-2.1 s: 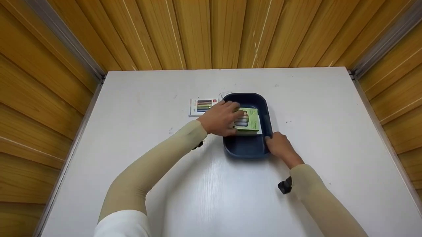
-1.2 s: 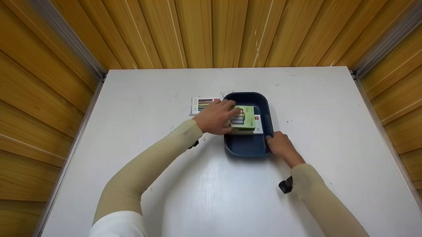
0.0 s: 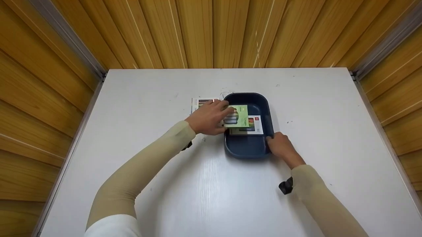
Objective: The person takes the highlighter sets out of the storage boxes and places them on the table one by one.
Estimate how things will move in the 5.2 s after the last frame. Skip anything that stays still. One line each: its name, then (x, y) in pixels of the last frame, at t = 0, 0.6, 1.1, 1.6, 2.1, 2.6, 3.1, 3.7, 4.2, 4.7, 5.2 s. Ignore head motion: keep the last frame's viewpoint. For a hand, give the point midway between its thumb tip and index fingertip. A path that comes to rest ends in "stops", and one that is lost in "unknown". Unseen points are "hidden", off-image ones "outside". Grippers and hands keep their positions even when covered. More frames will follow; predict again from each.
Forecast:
green highlighter box with panda print: (231, 117) (228, 117) (226, 117) (222, 119) (218, 120) (214, 120) (211, 120) (207, 120) (206, 123) stops
left hand: (234, 121) (231, 121) (229, 121) (225, 122) (222, 125) (219, 126) (215, 124) (212, 123) (210, 129) stops

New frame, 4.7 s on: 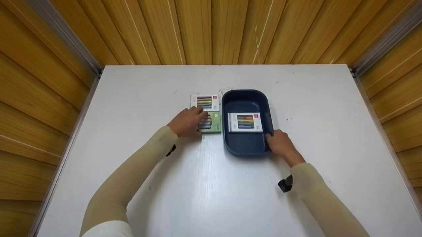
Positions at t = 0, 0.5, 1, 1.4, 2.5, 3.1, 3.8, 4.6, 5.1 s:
left hand: (209, 127) (209, 127) (208, 126) (208, 124) (212, 124) (215, 122) (219, 120) (227, 119) (230, 119)

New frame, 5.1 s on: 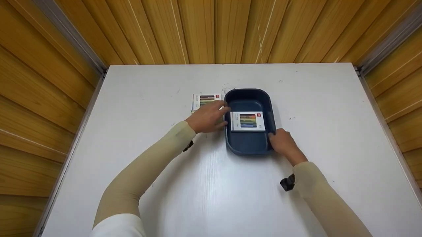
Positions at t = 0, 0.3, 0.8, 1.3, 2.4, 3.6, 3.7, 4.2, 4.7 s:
left hand: (232, 118) (235, 118) (238, 119) (241, 121) (244, 123) (245, 124) stops

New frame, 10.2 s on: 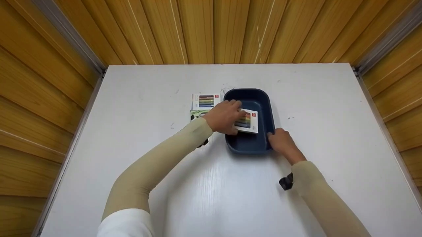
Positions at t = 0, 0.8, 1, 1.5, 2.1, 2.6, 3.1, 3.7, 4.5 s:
white highlighter box with red logo: (241, 120) (238, 119) (237, 119) (234, 119) (231, 118) (230, 117) (228, 117) (222, 119) (217, 119)
left hand: (245, 124) (242, 124) (241, 124) (238, 124) (235, 124) (233, 120) (231, 118) (226, 120) (219, 122)

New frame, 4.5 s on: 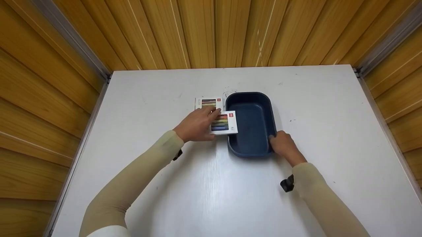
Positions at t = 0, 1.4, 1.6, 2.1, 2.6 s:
white highlighter box with red logo: (219, 123) (208, 128) (207, 130) (208, 138) (209, 143)
left hand: (221, 125) (211, 132) (211, 134) (211, 141) (212, 146)

